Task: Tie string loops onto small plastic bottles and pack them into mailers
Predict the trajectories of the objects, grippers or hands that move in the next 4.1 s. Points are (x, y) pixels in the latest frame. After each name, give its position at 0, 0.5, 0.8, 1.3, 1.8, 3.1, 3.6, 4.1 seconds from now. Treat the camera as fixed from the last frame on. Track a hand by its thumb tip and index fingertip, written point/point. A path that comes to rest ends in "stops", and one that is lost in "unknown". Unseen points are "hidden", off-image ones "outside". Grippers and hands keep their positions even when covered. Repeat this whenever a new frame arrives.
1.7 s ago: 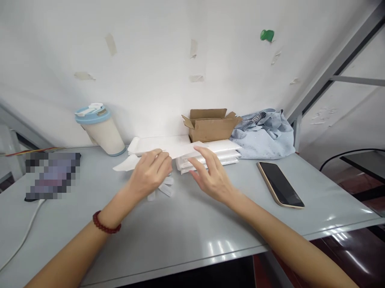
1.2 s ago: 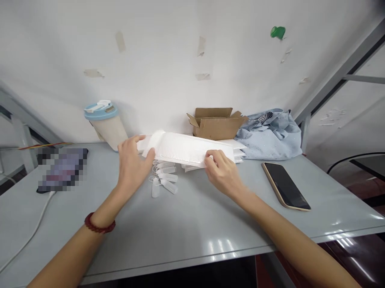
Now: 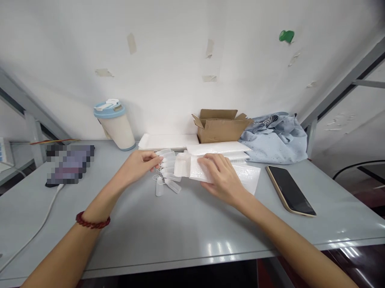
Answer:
small plastic bottle with loop: (168, 162) (169, 164) (168, 164) (165, 161) (183, 169) hidden hidden hidden
left hand: (166, 160)/(160, 168) (163, 169)/(165, 169) (162, 168)/(161, 171) (158, 159)/(157, 162) (182, 176)/(184, 178) (156, 165)/(152, 170) (158, 163)/(155, 168) (169, 161)/(167, 167)
right hand: (207, 176)/(199, 164) (206, 177)/(198, 165) (206, 177)/(198, 165) (206, 177)/(198, 165) (202, 183)/(194, 170) (205, 179)/(197, 167) stops

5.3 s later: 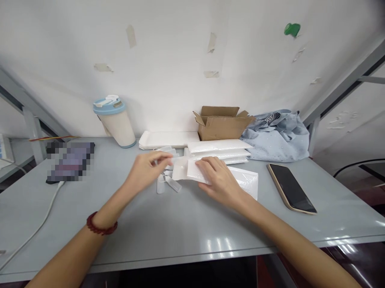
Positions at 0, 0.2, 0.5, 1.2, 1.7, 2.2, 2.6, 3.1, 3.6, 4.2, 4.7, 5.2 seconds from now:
white bubble mailer: (216, 175) (218, 173) (219, 173) (219, 173) (217, 176) (216, 182) (214, 176) (207, 174) (215, 173) (222, 172) (211, 149) (218, 138)
small plastic bottle with loop: hidden (167, 157) (168, 158) (163, 157) (182, 168) hidden hidden hidden hidden hidden hidden hidden
left hand: (171, 161)/(172, 161) (158, 157)/(156, 157) (160, 162)/(156, 163) (155, 156)/(152, 161) (184, 173)/(183, 177) (184, 179)/(178, 193) (179, 166)/(173, 165) (179, 161)/(171, 177) (182, 174)/(192, 167) (188, 176)/(193, 178) (189, 160)/(185, 166) (201, 137)/(192, 144)
right hand: (203, 180)/(195, 167) (206, 177)/(198, 165) (206, 177)/(198, 165) (206, 176)/(199, 164) (204, 179)/(196, 167) (200, 186)/(190, 175) (203, 182)/(194, 168) (205, 173)/(193, 163) (209, 176)/(195, 166) (201, 176)/(193, 169) (206, 166)/(198, 154) (234, 145)/(223, 145)

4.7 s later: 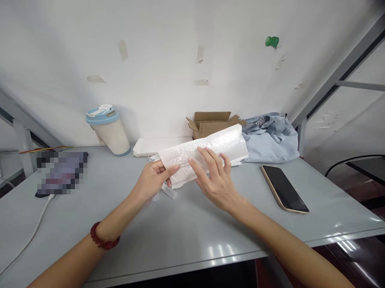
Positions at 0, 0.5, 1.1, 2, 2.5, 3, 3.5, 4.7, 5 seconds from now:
white bubble mailer: (203, 155) (210, 143) (214, 144) stops
white bubble mailer: (162, 145) (162, 145) (162, 145) (168, 143) (154, 137) (139, 140) (159, 165) (193, 175) (202, 184)
left hand: (183, 166)/(179, 172) (194, 143)/(185, 149) (163, 146)/(162, 148) (162, 150)/(164, 152) (152, 142)/(153, 145) (129, 143)/(132, 147) (152, 168)/(156, 175) (162, 165)/(164, 160) (178, 182)/(179, 179)
right hand: (199, 171)/(190, 160) (226, 149)/(216, 149) (221, 151)/(214, 148) (217, 155)/(207, 146) (221, 154)/(210, 148) (215, 155)/(208, 149) (199, 172)/(195, 159) (201, 192)/(189, 165) (194, 199)/(184, 169)

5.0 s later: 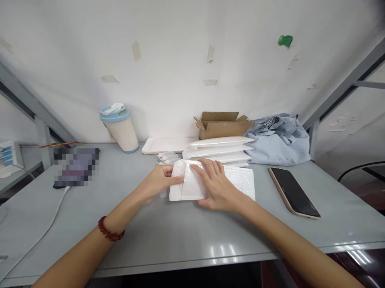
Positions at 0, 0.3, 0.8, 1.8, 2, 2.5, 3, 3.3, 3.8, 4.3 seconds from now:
white bubble mailer: (212, 182) (209, 181) (220, 171) (218, 173) (221, 175) (221, 175) (221, 179) (219, 181) (221, 178) (221, 177)
small plastic bottle with loop: (163, 194) (163, 192) (164, 191) (160, 187) (172, 168) (182, 168) hidden hidden hidden hidden
small plastic bottle with loop: (180, 185) (180, 185) (180, 185) (180, 185) (180, 185) (180, 185) (179, 183) (179, 183) (178, 182) (151, 179)
left hand: (185, 179)/(186, 177) (185, 179)/(174, 184) (172, 189)/(181, 187) (170, 159)/(172, 158) (179, 166)/(183, 163) (181, 169)/(180, 165) (176, 180)/(191, 184) (173, 178)/(183, 184) (161, 186)/(163, 183) (163, 168)/(163, 161)
right hand: (200, 197)/(191, 167) (202, 191)/(190, 172) (213, 174)/(203, 162) (210, 178)/(200, 165) (210, 179)/(199, 165) (210, 179)/(199, 166) (209, 181)/(198, 171) (208, 184)/(196, 174) (209, 182)/(198, 168) (208, 182)/(198, 168)

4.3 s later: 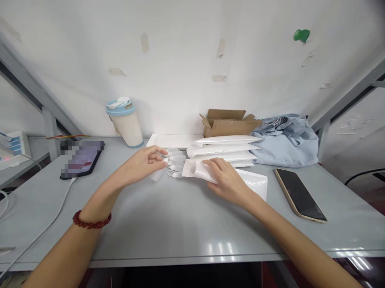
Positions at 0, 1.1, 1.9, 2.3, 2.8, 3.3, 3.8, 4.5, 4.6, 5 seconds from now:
white bubble mailer: (226, 176) (223, 183) (227, 174) (223, 178) (226, 188) (226, 184) (219, 190) (215, 187) (213, 186) (221, 179)
left hand: (169, 164)/(168, 157) (186, 181)/(190, 195) (171, 176)/(168, 180) (175, 169)/(172, 174) (185, 183)/(185, 195) (192, 177)/(190, 167) (195, 188)/(190, 189) (194, 191)/(187, 190) (195, 187)/(186, 188) (183, 159)/(184, 170)
right hand: (212, 180)/(203, 165) (210, 187)/(196, 173) (214, 177)/(203, 165) (212, 181)/(201, 170) (206, 189)/(194, 180) (208, 186)/(197, 176) (204, 196)/(191, 178) (207, 194)/(190, 176) (207, 191)/(190, 174) (211, 179)/(199, 177)

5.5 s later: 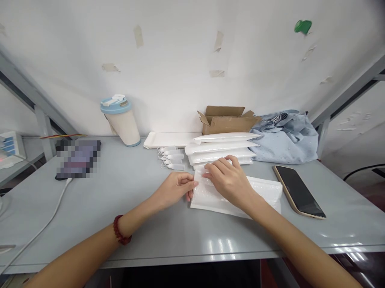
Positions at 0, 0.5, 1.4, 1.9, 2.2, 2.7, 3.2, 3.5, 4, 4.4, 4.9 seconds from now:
white bubble mailer: (236, 194) (230, 178) stops
white bubble mailer: (173, 140) (173, 140) (173, 139) (156, 131) (147, 127) (210, 158) (223, 175) (221, 175) (217, 177) (224, 177) (224, 175)
left hand: (200, 183)/(197, 191) (187, 167)/(187, 172) (148, 146)/(150, 147) (126, 132)/(128, 130) (100, 126)/(102, 124) (177, 167)/(181, 168) (185, 178)/(188, 177) (191, 178)/(195, 172) (189, 172)/(180, 184) (161, 155)/(161, 155) (160, 151)/(159, 154)
right hand: (205, 171)/(207, 173) (209, 196)/(207, 181) (209, 191)/(204, 182) (207, 191)/(204, 182) (203, 177)/(201, 172) (206, 176)/(203, 154) (205, 189)/(200, 156) (204, 189)/(197, 158) (204, 186)/(194, 165) (205, 180)/(197, 164) (205, 179)/(198, 163)

